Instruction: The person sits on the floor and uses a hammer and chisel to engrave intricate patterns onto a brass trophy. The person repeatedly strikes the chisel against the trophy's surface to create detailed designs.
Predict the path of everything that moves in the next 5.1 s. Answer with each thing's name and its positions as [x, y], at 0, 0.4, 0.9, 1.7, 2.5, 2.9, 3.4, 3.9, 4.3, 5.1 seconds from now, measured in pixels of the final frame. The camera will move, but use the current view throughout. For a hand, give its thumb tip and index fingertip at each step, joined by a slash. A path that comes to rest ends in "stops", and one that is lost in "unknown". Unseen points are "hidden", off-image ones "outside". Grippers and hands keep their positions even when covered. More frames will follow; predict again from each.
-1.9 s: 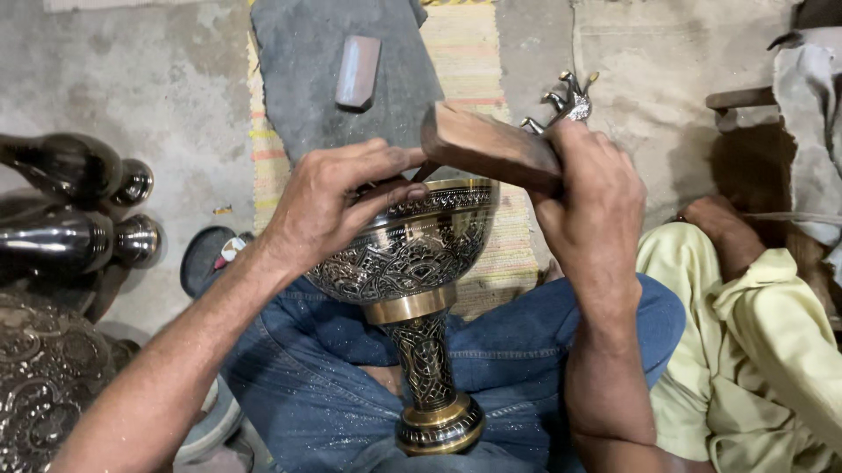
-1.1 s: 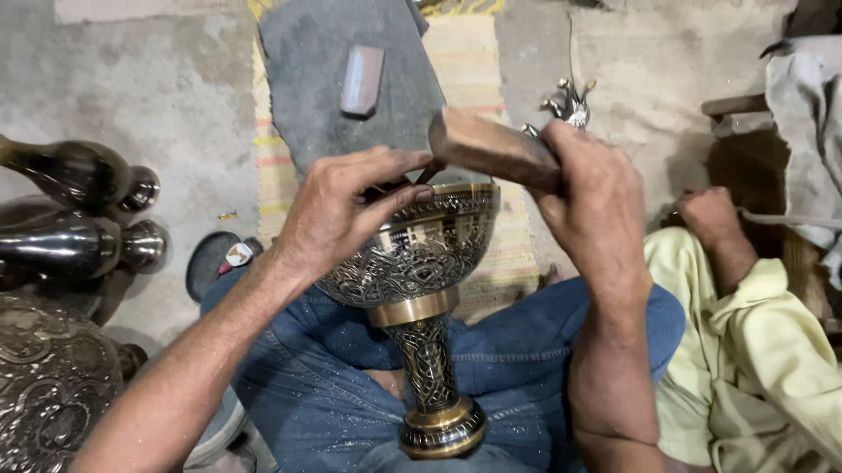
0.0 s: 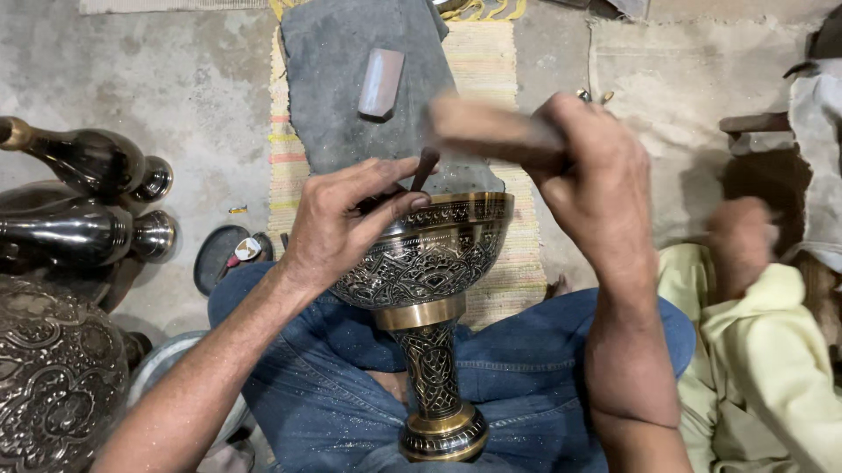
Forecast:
wooden block mallet: [507, 137] [489, 143] [527, 111] [656, 82] [511, 122] [476, 154] [516, 109] [473, 152] [622, 76] [482, 140]
small metal chisel: [424, 169] [420, 180] [425, 174] [423, 172] [406, 177] [403, 189] [409, 177] [408, 184] [416, 178] [393, 175]
left hand: [416, 202]/[421, 160] [416, 203]/[421, 160] [417, 206]/[421, 163] [414, 202]/[419, 161] [403, 208]/[406, 166] [402, 209]/[404, 167] [402, 208]/[404, 167] [404, 207]/[405, 171] [404, 206]/[409, 167] [394, 207]/[398, 165]
right hand: [529, 152]/[542, 129] [515, 147]/[533, 134] [519, 153]/[531, 137] [539, 120]/[559, 124] [517, 145]/[537, 137] [508, 156]/[530, 140] [514, 158]/[530, 142] [515, 165]/[523, 151] [519, 124]/[538, 121] [515, 146]/[529, 133]

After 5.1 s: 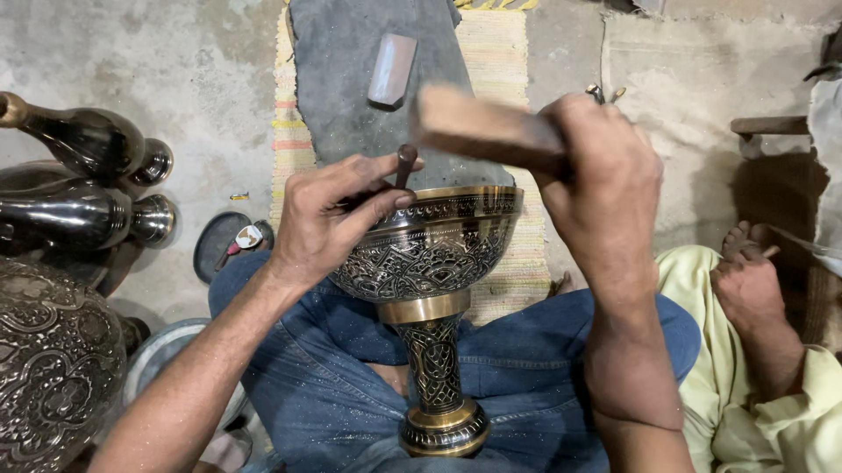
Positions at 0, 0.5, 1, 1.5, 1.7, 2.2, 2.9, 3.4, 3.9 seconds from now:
wooden block mallet: [497, 134] [505, 130] [522, 103] [478, 149] [478, 148] [487, 139] [519, 111] [472, 155] [478, 147]
small metal chisel: [404, 167] [406, 170] [408, 170] [403, 179] [404, 178] [396, 166] [393, 173] [387, 184] [386, 177]
left hand: [403, 200]/[409, 156] [401, 201]/[407, 157] [402, 203]/[408, 156] [403, 200]/[412, 158] [402, 198]/[410, 156] [392, 193]/[396, 150] [390, 204]/[396, 162] stops
right hand: [531, 142]/[547, 130] [532, 148]/[543, 132] [514, 155]/[539, 134] [521, 150]/[534, 139] [536, 146]/[544, 144] [529, 142]/[542, 126] [510, 154]/[543, 132] [515, 162]/[533, 140] [518, 163]/[536, 130]

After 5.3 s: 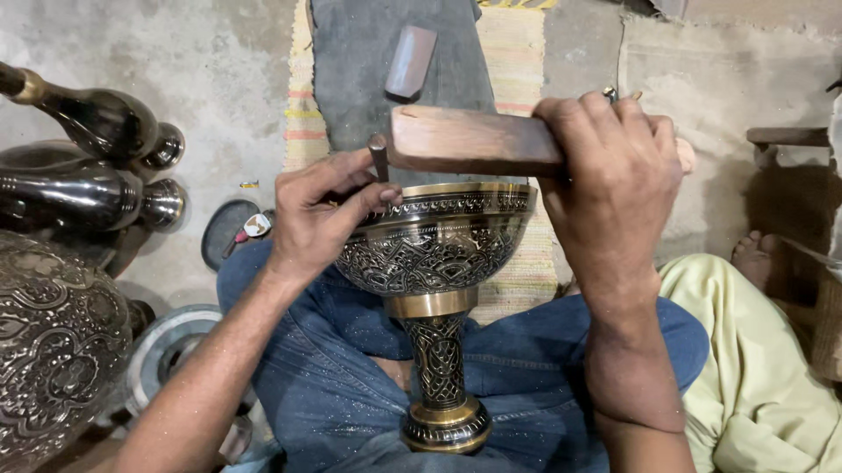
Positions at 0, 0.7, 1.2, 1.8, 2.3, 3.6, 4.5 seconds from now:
wooden block mallet: [493, 143] [524, 105] [479, 157] [484, 135] [474, 160] [493, 125] [496, 142]
small metal chisel: [380, 160] [392, 166] [389, 182] [395, 166] [388, 185] [396, 166] [404, 166]
left hand: [386, 191]/[379, 153] [393, 196]/[394, 156] [394, 197]/[396, 156] [392, 193]/[398, 154] [389, 187]/[389, 151] [395, 192]/[397, 150] [402, 193]/[405, 152]
right hand: [544, 133]/[550, 114] [528, 161]/[553, 133] [527, 158]/[545, 137] [515, 163]/[547, 133] [532, 160]/[544, 139] [519, 125]/[545, 108] [546, 159]/[566, 129]

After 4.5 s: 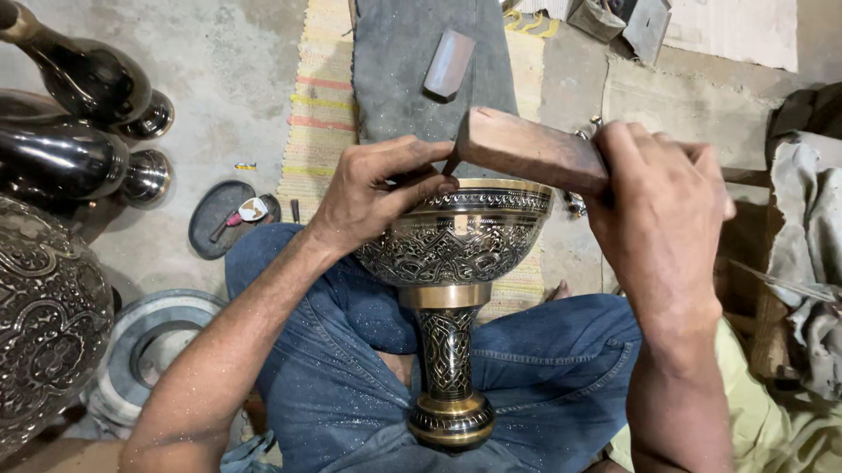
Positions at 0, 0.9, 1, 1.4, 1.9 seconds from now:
wooden block mallet: [542, 154] [543, 157] [626, 117] [547, 147] [717, 79]
small metal chisel: [451, 163] [451, 159] [452, 143] [460, 159] [447, 162]
right hand: [581, 175]/[609, 152] [582, 171]/[608, 151] [585, 152]/[624, 130] [586, 173]/[612, 150] [579, 133]/[620, 128]

